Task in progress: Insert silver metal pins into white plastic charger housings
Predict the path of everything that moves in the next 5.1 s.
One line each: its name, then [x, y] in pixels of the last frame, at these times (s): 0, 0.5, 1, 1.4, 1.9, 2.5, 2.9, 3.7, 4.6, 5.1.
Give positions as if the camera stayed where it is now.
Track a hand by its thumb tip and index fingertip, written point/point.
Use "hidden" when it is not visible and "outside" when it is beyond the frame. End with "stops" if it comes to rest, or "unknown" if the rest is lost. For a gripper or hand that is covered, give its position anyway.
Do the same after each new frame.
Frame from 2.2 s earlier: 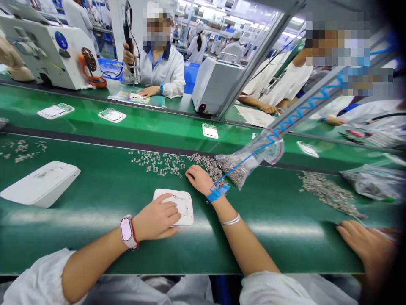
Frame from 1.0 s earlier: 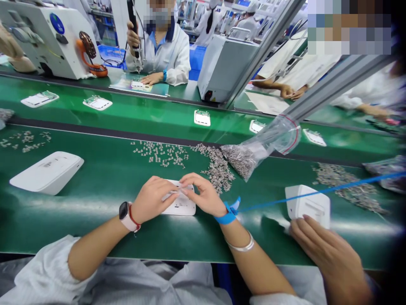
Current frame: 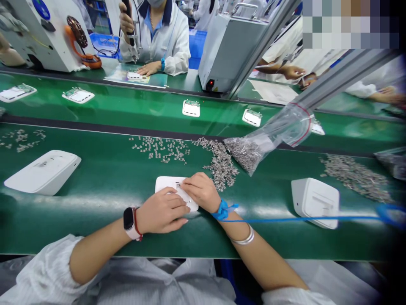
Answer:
white plastic charger housing: [176, 194] [179, 194] [178, 194] [176, 193] [100, 186] [55, 178] stops
white plastic charger housing: [316, 202] [316, 202] [316, 202] [316, 202] [317, 202] [223, 225] [181, 209] [181, 202] [185, 200] [178, 197]
left hand: [187, 220]/[190, 212] [185, 211]/[184, 195] [185, 213]/[184, 195] [183, 210]/[185, 203] [109, 194]/[105, 185] [119, 187]/[119, 175] [198, 245]/[197, 226] [185, 186]/[188, 180] [186, 199]/[190, 194] [194, 221]/[191, 214]
right hand: [183, 188]/[180, 189] [184, 189]/[181, 189] [184, 187]/[180, 184] [184, 184]/[180, 174] [298, 205]/[306, 199] [231, 240]/[227, 239] [196, 166]/[192, 164] [195, 185]/[189, 187] [189, 187]/[187, 190] [186, 189]/[184, 191]

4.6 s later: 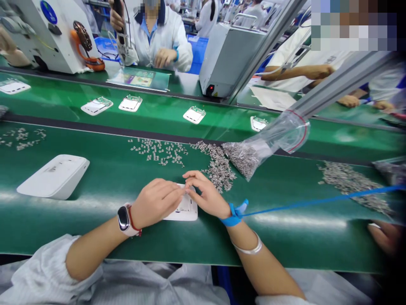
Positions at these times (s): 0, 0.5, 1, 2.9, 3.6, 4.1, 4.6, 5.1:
white plastic charger housing: [180, 203] [174, 200] [177, 200] [90, 195] [38, 184] stops
white plastic charger housing: hidden hidden hidden hidden [193, 227] [170, 195] [165, 197] [166, 195]
left hand: [181, 202]/[185, 198] [189, 224]/[187, 217] [186, 217]/[177, 202] [97, 204]/[94, 197] [171, 246]/[179, 231] [186, 213]/[182, 203] [177, 193]/[180, 184] [176, 195]/[179, 195]

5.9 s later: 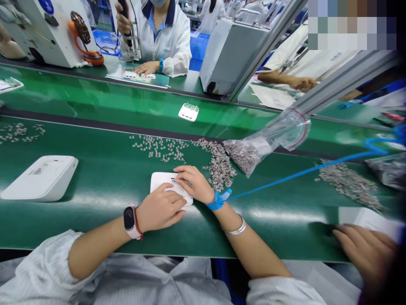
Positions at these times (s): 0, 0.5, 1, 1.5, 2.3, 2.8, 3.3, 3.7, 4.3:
white plastic charger housing: [171, 189] [173, 190] [174, 189] [171, 190] [128, 191] [31, 182] stops
white plastic charger housing: [368, 224] [368, 224] [368, 224] [368, 224] [298, 210] [249, 224] [179, 197] [172, 193] [176, 197]
left hand: [186, 211]/[185, 205] [182, 201]/[178, 190] [183, 204]/[179, 188] [179, 211]/[179, 196] [138, 202]/[141, 192] [112, 190]/[112, 175] [189, 217]/[186, 202] [186, 211]/[184, 198] [182, 189]/[185, 190]
right hand: [177, 180]/[175, 181] [179, 185]/[176, 184] [179, 184]/[175, 183] [178, 180]/[173, 175] [285, 206]/[303, 199] [252, 242]/[250, 232] [194, 152]/[191, 152] [193, 152]/[190, 153] [190, 191]/[185, 191]

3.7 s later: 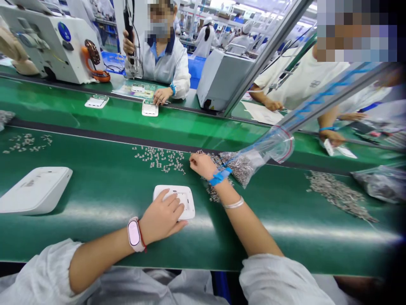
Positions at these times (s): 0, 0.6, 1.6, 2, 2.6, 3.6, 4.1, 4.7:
white plastic charger housing: [174, 202] [178, 204] [173, 201] [173, 201] [175, 202] [127, 194] [59, 179] [59, 179]
left hand: [187, 221]/[184, 208] [184, 199]/[186, 200] [187, 225]/[183, 221] [185, 223]/[178, 217] [182, 217]/[176, 203] [132, 207]/[136, 201] [175, 198]/[176, 189] [180, 195]/[179, 195]
right hand: [192, 163]/[190, 164] [191, 201]/[186, 200] [179, 192]/[178, 193] [181, 196]/[176, 197] [180, 197]/[176, 196] [206, 178]/[202, 174] [193, 189]/[185, 185] [186, 193]/[185, 194]

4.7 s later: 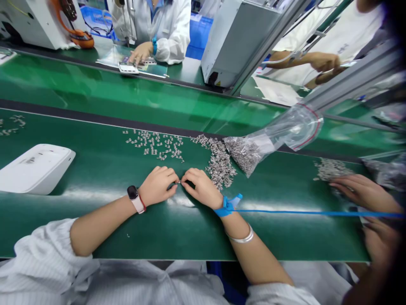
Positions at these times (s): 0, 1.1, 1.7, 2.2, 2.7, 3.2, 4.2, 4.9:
small clump of silver metal pins: hidden hidden hidden hidden [200, 172] [179, 179] stops
left hand: [177, 185]/[176, 184] [172, 176]/[172, 177] [163, 165]/[165, 163] [164, 169]/[168, 162] [168, 172]/[169, 168] [180, 184]/[183, 174] [178, 179]/[181, 185] [178, 177]/[179, 188]
right hand: [183, 183]/[182, 183] [177, 180]/[175, 174] [190, 160]/[186, 161] [208, 161]/[205, 160] [200, 170]/[202, 173] [181, 174]/[183, 179] [182, 170]/[184, 175] [181, 174]/[182, 181]

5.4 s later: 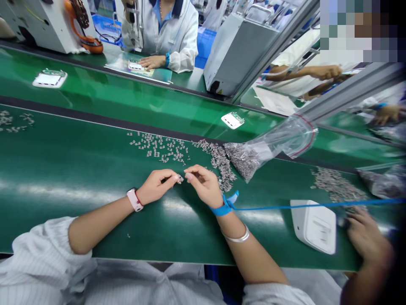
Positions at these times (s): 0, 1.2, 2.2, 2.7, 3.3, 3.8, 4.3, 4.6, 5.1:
left hand: [179, 177]/[180, 185] [180, 180]/[183, 183] [179, 179]/[179, 184] [178, 178]/[181, 174] [179, 179]/[181, 181] [177, 179]/[178, 184] [178, 175]/[179, 178] [178, 175]/[178, 175] [177, 174]/[177, 171]
right hand: [185, 176]/[182, 176] [191, 165]/[188, 161] [184, 177]/[184, 179] [187, 175]/[188, 180] [183, 178]/[184, 183] stops

